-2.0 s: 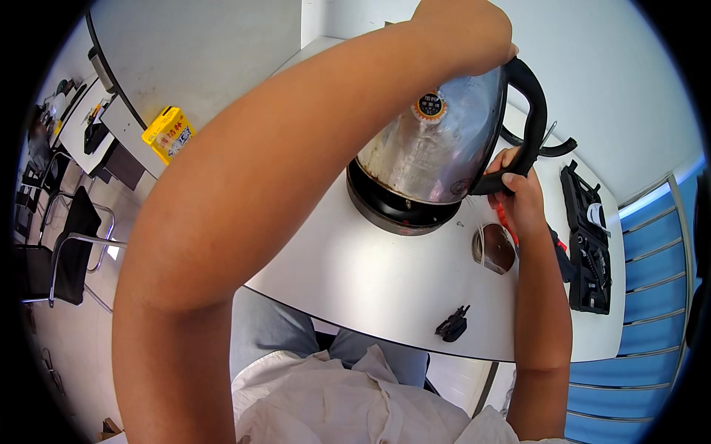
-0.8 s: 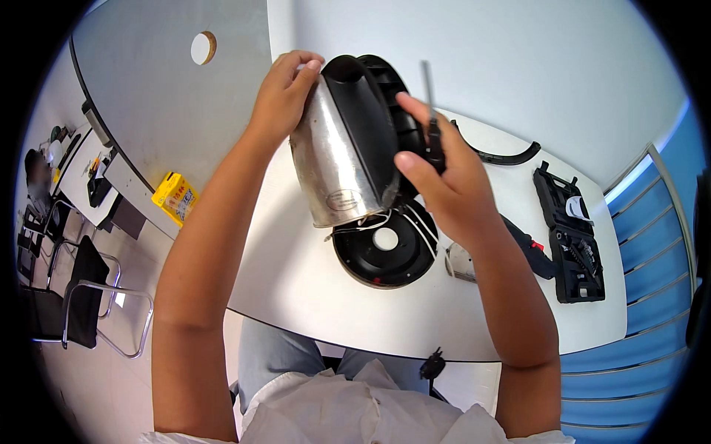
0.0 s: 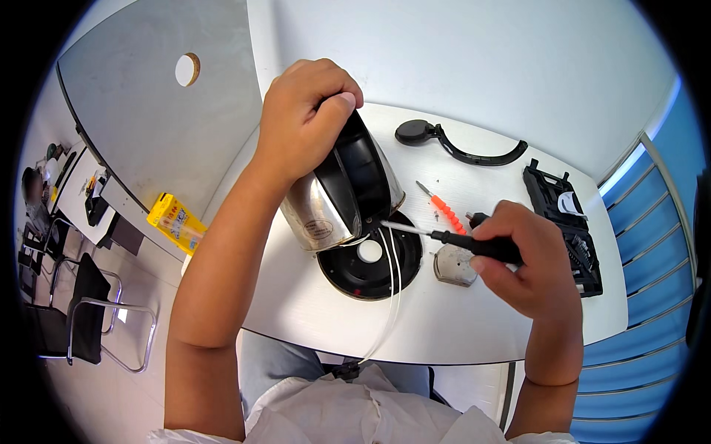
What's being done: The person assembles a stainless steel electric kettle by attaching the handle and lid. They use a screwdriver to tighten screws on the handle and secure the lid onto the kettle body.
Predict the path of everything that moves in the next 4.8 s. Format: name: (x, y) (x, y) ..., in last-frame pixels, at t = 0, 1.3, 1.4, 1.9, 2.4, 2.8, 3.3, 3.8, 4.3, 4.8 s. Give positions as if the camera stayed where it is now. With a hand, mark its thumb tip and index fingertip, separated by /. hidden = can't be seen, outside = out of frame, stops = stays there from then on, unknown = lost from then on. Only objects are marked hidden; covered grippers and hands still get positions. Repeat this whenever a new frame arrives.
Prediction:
stainless steel kettle with black handle: (339, 178) (346, 185) (344, 187) (292, 161) (277, 167) (280, 177) (262, 182) (281, 184) (285, 181) (284, 175)
black-handled screwdriver: (467, 242) (442, 263) (444, 265) (382, 188) (345, 165) (333, 133) (291, 131) (301, 99) (302, 100) (310, 102)
left hand: (344, 100)/(352, 104) (414, 155)/(408, 148) (417, 156)/(410, 151) (291, 70)/(291, 76) (257, 82)/(261, 98) (250, 91)/(258, 111) (257, 126)/(267, 127) (283, 120)/(288, 120) (298, 130)/(291, 125) (295, 126)/(293, 121)
right hand: (475, 262)/(482, 242) (449, 277)/(450, 264) (450, 280)/(451, 264) (384, 203)/(384, 182) (362, 175)/(350, 156) (366, 133)/(343, 119) (320, 124)/(297, 118) (283, 119)/(294, 104) (294, 110)/(280, 96) (313, 117)/(289, 101)

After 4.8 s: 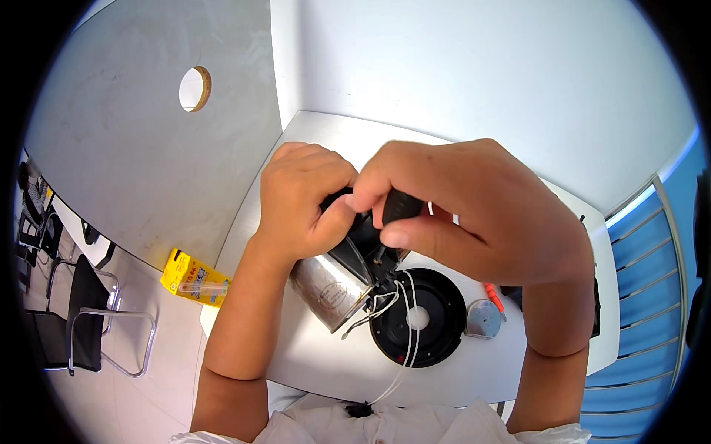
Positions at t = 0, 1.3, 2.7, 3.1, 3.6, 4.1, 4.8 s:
stainless steel kettle with black handle: (339, 263) (337, 268) (328, 271) (330, 269) (326, 276) (314, 274) (335, 286)
black-handled screwdriver: (398, 211) (395, 208) (420, 235) (438, 235) (410, 229) (383, 295) (468, 353)
left hand: (352, 202)/(346, 190) (352, 201)/(348, 191) (345, 215)/(339, 204) (346, 213)/(339, 202) (338, 227)/(332, 212) (322, 244)/(314, 227) (367, 367)/(318, 280)
right hand: (403, 234)/(369, 203) (441, 185)/(395, 147) (478, 201)/(398, 223) (498, 195)/(388, 199) (479, 226)/(368, 151) (440, 250)/(363, 295) (566, 351)/(470, 391)

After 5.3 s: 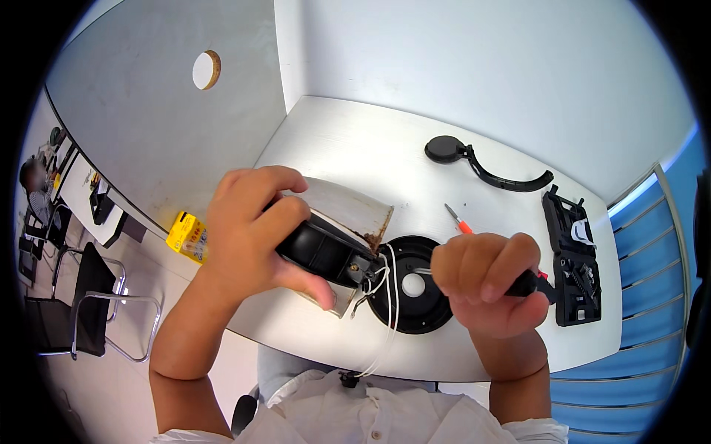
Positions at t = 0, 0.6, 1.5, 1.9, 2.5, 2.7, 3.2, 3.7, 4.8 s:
stainless steel kettle with black handle: (324, 242) (313, 257) (315, 257) (310, 270) (308, 257) stops
black-handled screwdriver: (500, 282) (421, 259) (420, 264) (344, 254) (380, 264) (334, 288) (368, 265) (363, 276) hidden
left hand: (336, 300)/(293, 223) (348, 283)/(295, 238) (340, 288)/(294, 247) (341, 277)/(299, 239) (342, 287)/(296, 248) stops
right hand: (567, 313)/(491, 288) (483, 268)/(412, 242) (445, 271)/(387, 282) (360, 249)/(314, 268) (420, 301)/(346, 254) (397, 281)/(310, 265) (417, 261)/(336, 245) (417, 278)/(324, 275) (330, 249)/(348, 284)

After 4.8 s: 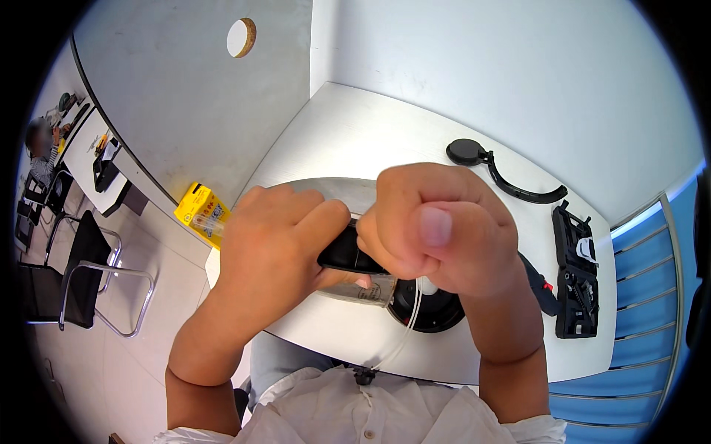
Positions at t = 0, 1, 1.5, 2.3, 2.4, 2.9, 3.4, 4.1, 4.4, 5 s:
stainless steel kettle with black handle: (339, 246) (341, 240) (334, 246) (340, 232) (340, 232) (342, 231) (337, 237) (329, 249) (324, 253) (323, 238)
black-handled screwdriver: hidden (441, 255) (402, 234) hidden hidden hidden (429, 233) (414, 231) (415, 238) (412, 187)
left hand: (371, 277)/(330, 231) (372, 268)/(329, 227) (370, 260)/(335, 223) (344, 263)/(323, 208) (344, 262)/(323, 206) (344, 258)/(320, 200) (359, 194)/(341, 135) (317, 182)/(302, 111) (296, 177)/(292, 106) (310, 157)/(313, 104)
right hand: (421, 229)/(408, 272) (475, 171)/(408, 262) (435, 193)/(366, 262) (384, 311)/(410, 209) (367, 299)/(396, 201) (365, 275)/(392, 207) (391, 243)/(393, 179) (377, 223)/(381, 190) (376, 228)/(380, 210) (368, 196)/(352, 171)

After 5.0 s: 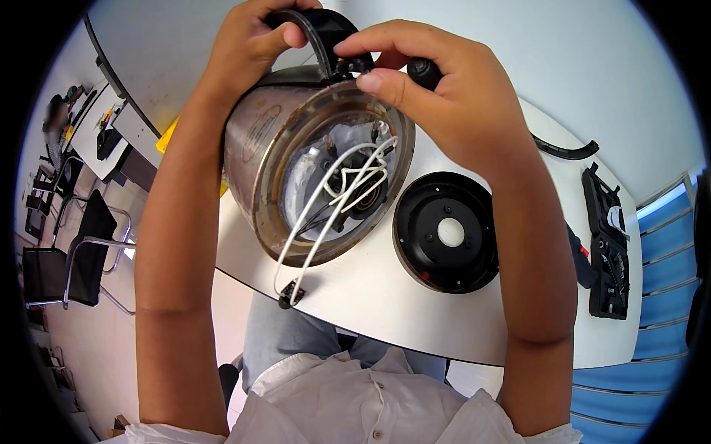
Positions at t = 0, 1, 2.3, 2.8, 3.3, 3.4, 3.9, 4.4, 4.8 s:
stainless steel kettle with black handle: (313, 150) (311, 158) (314, 160) (325, 165) (323, 162) (320, 161) (320, 161) (316, 168) (313, 175)
black-handled screwdriver: (423, 73) (427, 93) (436, 103) (420, 87) (398, 83) (396, 84) (389, 87) (390, 89) (390, 99)
left hand: (294, 38)/(308, 18) (304, 44)/(305, 22) (326, 66)/(309, 26) (318, 44)/(307, 20) (297, 32)/(300, 15) (302, 31)/(303, 16) (310, 31)/(308, 18) (307, 38)/(310, 22) (292, 45)/(302, 22)
right hand: (368, 84)/(346, 58) (369, 96)/(355, 70) (375, 117)/(368, 85) (362, 103)/(361, 61) (348, 88)/(354, 38) (347, 89)/(352, 39) (349, 99)/(363, 53) (350, 99)/(359, 57) (336, 107)/(343, 73)

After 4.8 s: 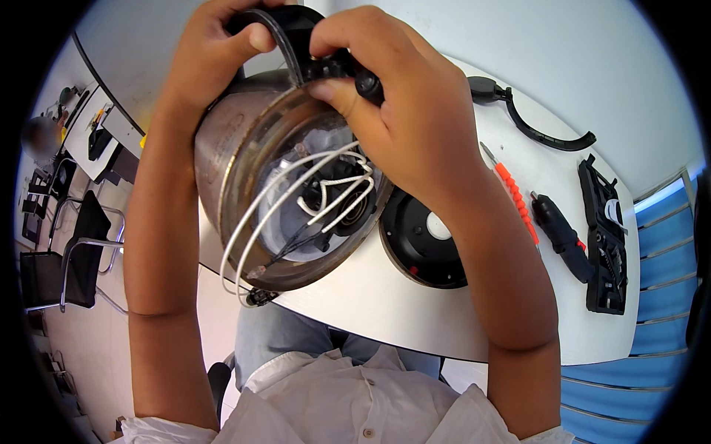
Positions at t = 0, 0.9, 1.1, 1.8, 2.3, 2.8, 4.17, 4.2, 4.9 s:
stainless steel kettle with black handle: (291, 169) (275, 222) (259, 223) (236, 216) (245, 215) (247, 212) (262, 202) stops
black-handled screwdriver: (369, 87) hidden hidden (366, 245) (375, 239) (383, 235) hidden hidden hidden
left hand: (263, 35)/(281, 13) (293, 226)/(260, 102) (284, 238)/(244, 121) (231, 211)/(222, 165) (252, 221)/(232, 160) (260, 211)/(237, 152) (291, 209)/(252, 135) (289, 207)/(252, 135) (284, 205)/(254, 138)
right hand: (313, 97)/(318, 61) (363, 225)/(326, 222) (369, 254)/(328, 252) (340, 293)/(294, 284) (349, 286)/(312, 271) (360, 271)/(327, 265) (362, 257)/(336, 243) (363, 259)/(337, 246) (369, 260)/(327, 247)

